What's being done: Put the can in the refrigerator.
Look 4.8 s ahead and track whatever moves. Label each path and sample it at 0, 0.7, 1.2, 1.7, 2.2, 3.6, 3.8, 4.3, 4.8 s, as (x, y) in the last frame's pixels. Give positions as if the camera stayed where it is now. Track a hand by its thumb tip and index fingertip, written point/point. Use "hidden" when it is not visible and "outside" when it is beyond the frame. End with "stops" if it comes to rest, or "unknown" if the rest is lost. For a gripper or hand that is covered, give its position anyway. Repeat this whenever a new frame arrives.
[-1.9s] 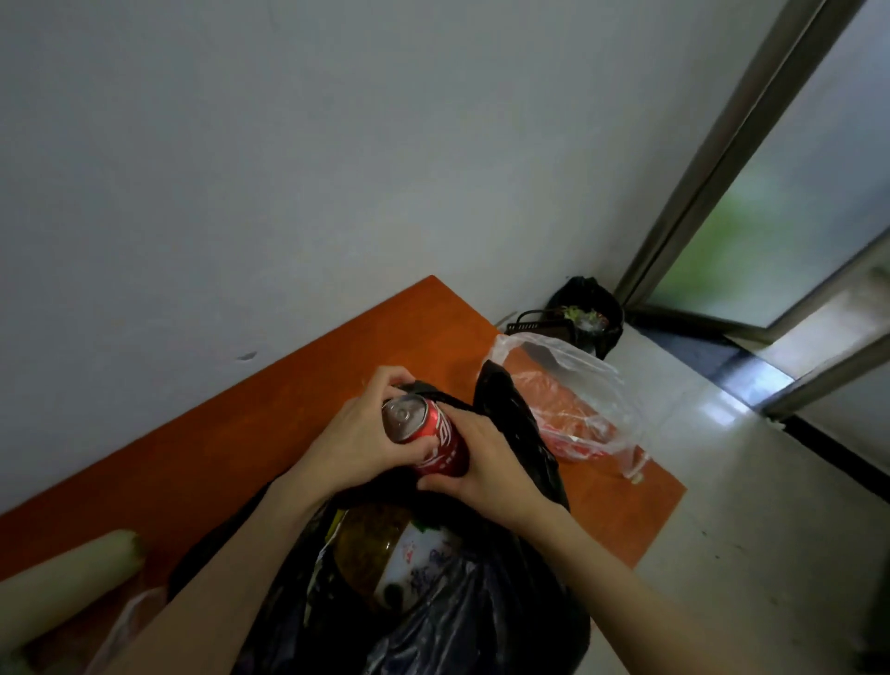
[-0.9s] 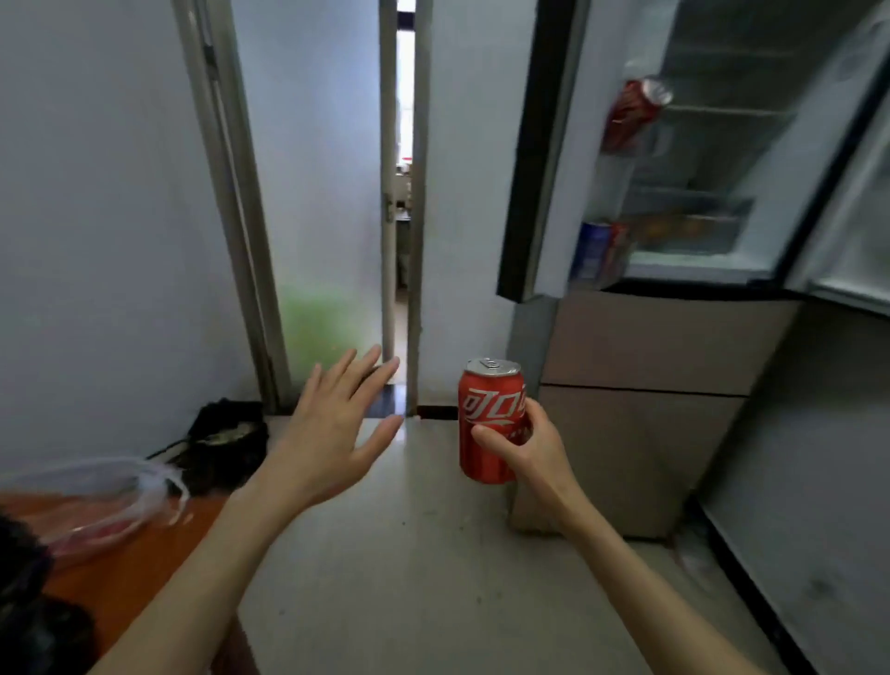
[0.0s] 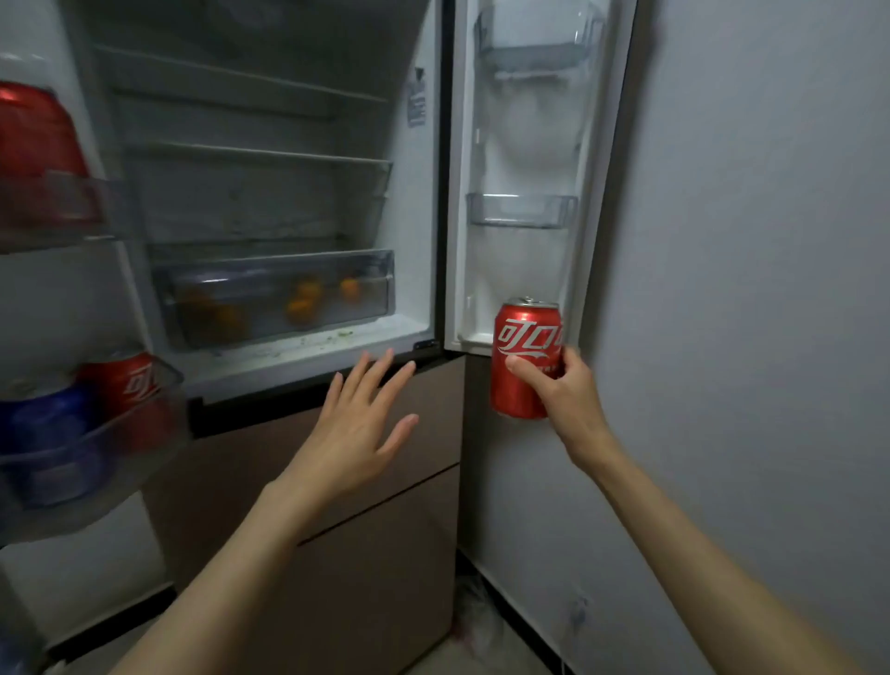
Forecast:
red cola can: (526, 358) (561, 141) (550, 169) (555, 171) (560, 172) (605, 202) (605, 202) hidden hidden
left hand: (418, 415)/(411, 354) (516, 231)/(512, 186) (515, 234)/(513, 187) (515, 235)/(513, 188) (517, 237)/(515, 188) (409, 329)/(395, 269) (311, 498)/(265, 428) unknown
right hand: (505, 360)/(526, 340) (533, 141)/(554, 133) (510, 176)/(520, 174) (519, 183)/(529, 170) (526, 180)/(532, 167) (427, 313)/(435, 258) (331, 471)/(333, 391) unknown

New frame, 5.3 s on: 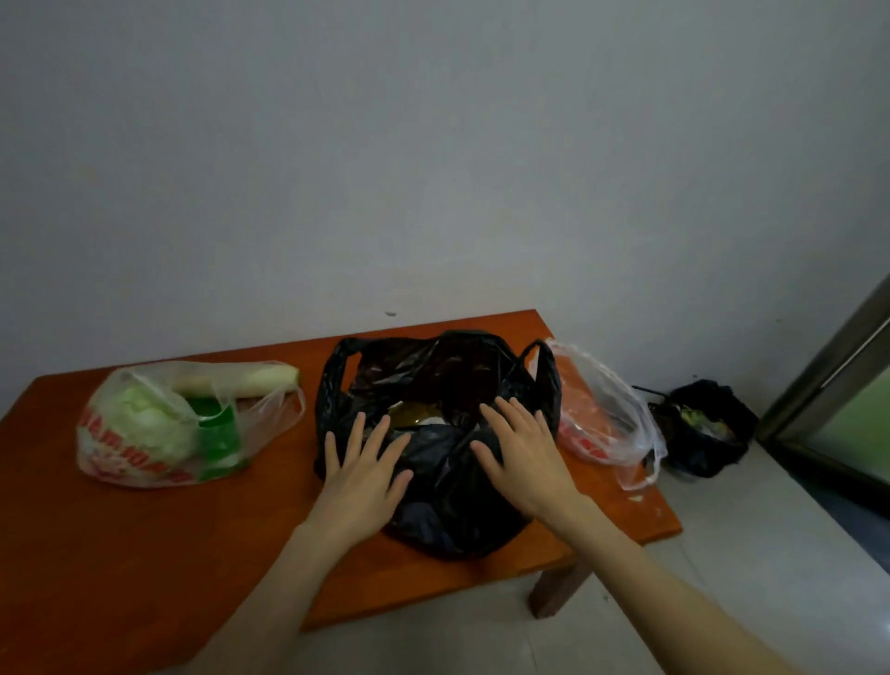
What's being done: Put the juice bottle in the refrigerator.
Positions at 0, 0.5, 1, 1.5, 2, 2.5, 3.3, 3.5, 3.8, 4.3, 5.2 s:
large orange juice bottle: (417, 416) (417, 416) (416, 421) (405, 375) (424, 377) (429, 385) (428, 308) (447, 193) (528, 183) outside hidden
black plastic bag: (438, 438) (428, 430) (427, 416) (405, 392) (387, 358) (368, 299) (368, 299) (368, 299) (368, 299) (368, 299) hidden
left hand: (412, 464)/(409, 425) (381, 407)/(388, 372) (374, 388)/(380, 378) (360, 366)/(369, 355) (375, 358)/(383, 355) (442, 399)/(407, 341) (446, 297)/(416, 246) (457, 147)/(443, 109) (531, 151)/(524, 71) outside unknown
right hand: (472, 437)/(480, 395) (398, 409)/(419, 388) (388, 433)/(428, 403) (383, 387)/(419, 341) (412, 387)/(451, 331) (424, 438)/(459, 383) (420, 337)/(446, 299) (436, 225)/(474, 206) (532, 164)/(546, 175) outside unknown

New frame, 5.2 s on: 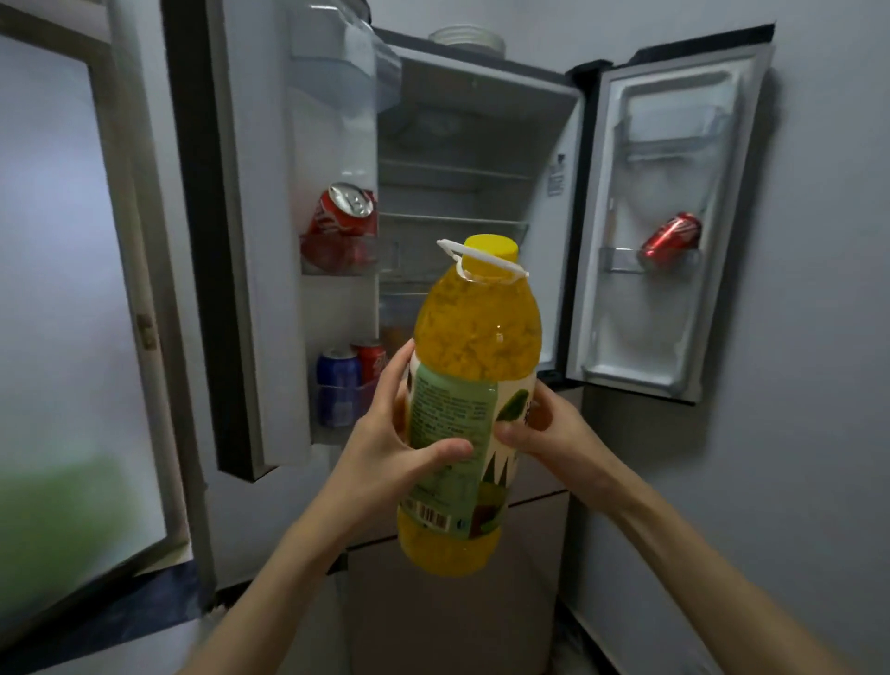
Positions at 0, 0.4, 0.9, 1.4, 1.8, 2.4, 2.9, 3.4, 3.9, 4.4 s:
large orange juice bottle: (469, 411) (515, 280) (525, 201) (498, 171) (488, 179) (485, 196) (488, 197) (471, 201) (469, 202) (491, 202)
left hand: (479, 447)/(420, 334) (519, 301)/(493, 239) (521, 226)/(506, 178) (494, 193)/(487, 144) (486, 202)/(477, 156) (468, 217)/(479, 172) (459, 207)/(473, 171) (458, 191)/(460, 185) (458, 194)/(455, 189) (476, 237)/(466, 212)
right hand: (490, 434)/(477, 382) (528, 301)/(522, 283) (522, 225)/(523, 192) (491, 193)/(498, 159) (481, 203)/(487, 168) (484, 219)/(497, 183) (498, 198)/(501, 180) (472, 200)/(478, 191) (470, 207)/(472, 196) (479, 246)/(485, 220)

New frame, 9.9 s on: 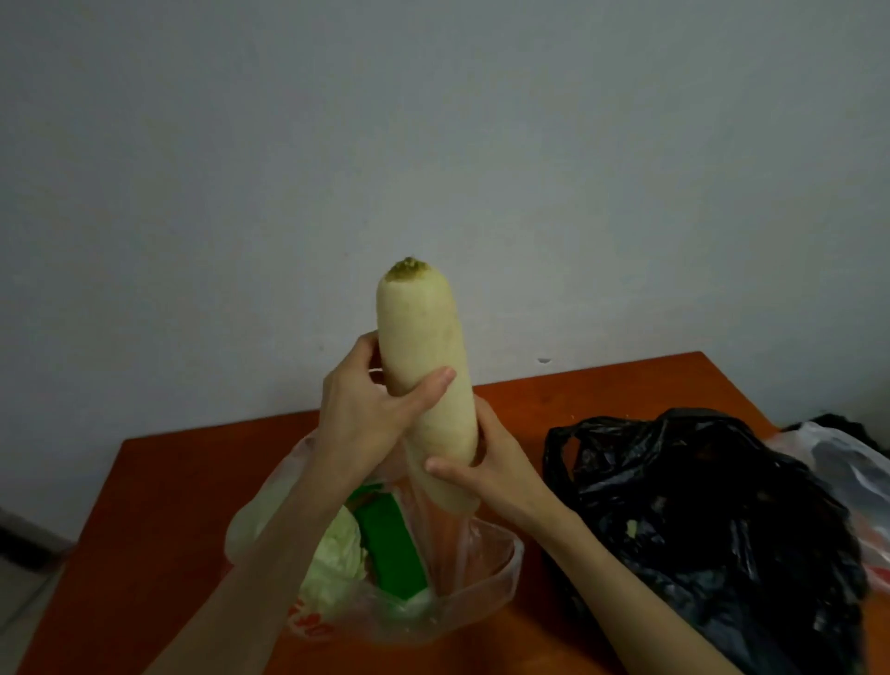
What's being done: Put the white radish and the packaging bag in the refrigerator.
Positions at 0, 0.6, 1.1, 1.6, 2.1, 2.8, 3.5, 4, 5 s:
white radish: (428, 383) (517, 492) (507, 508) (497, 542) (499, 552) (542, 580) hidden hidden hidden
green and white food packet: (392, 546) (382, 528) (386, 529) (394, 527) (397, 523) (449, 593) outside hidden hidden
left hand: (451, 372)/(406, 338) (419, 552)/(394, 518) (435, 563)/(399, 527) (430, 584)/(401, 518) (421, 513)/(398, 493) outside/(443, 529) outside unknown
right hand: (418, 463)/(441, 390) (504, 497)/(509, 477) (492, 514)/(501, 495) (479, 536)/(489, 522) (481, 548)/(491, 530) (544, 578)/(515, 540) unknown

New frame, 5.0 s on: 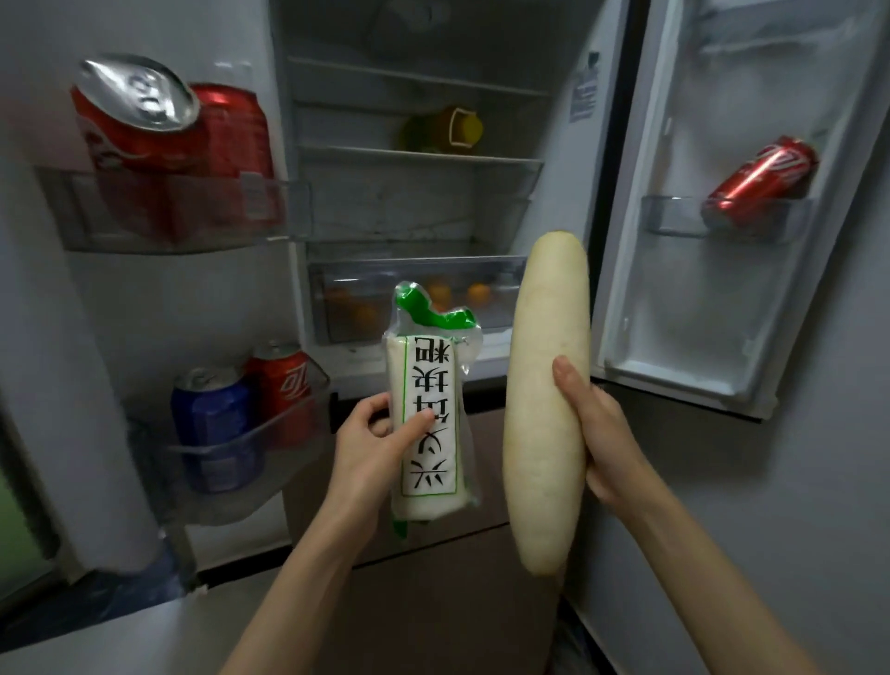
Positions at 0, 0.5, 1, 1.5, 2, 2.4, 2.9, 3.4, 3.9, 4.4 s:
white radish: (547, 401) (501, 278) (430, 237) (408, 240) (401, 236) (412, 230) (412, 225) (465, 233) (465, 233) hidden
green and white food packet: (430, 411) (431, 278) (378, 234) (353, 252) (355, 251) (361, 246) (365, 242) (363, 247) (363, 247) hidden
left hand: (431, 413)/(409, 394) (439, 262)/(434, 269) (383, 212)/(376, 222) (359, 231)/(351, 231) (365, 237)/(356, 246) (372, 251)/(363, 241) (368, 247)/(360, 230) (412, 289)/(396, 260) (420, 599)/(368, 562) unknown
right hand: (552, 364)/(530, 373) (501, 249)/(491, 256) (411, 210)/(426, 219) (388, 222)/(397, 230) (394, 215)/(393, 223) (410, 239)/(408, 218) (403, 236)/(401, 221) (438, 276)/(429, 246) (477, 539)/(434, 465) unknown

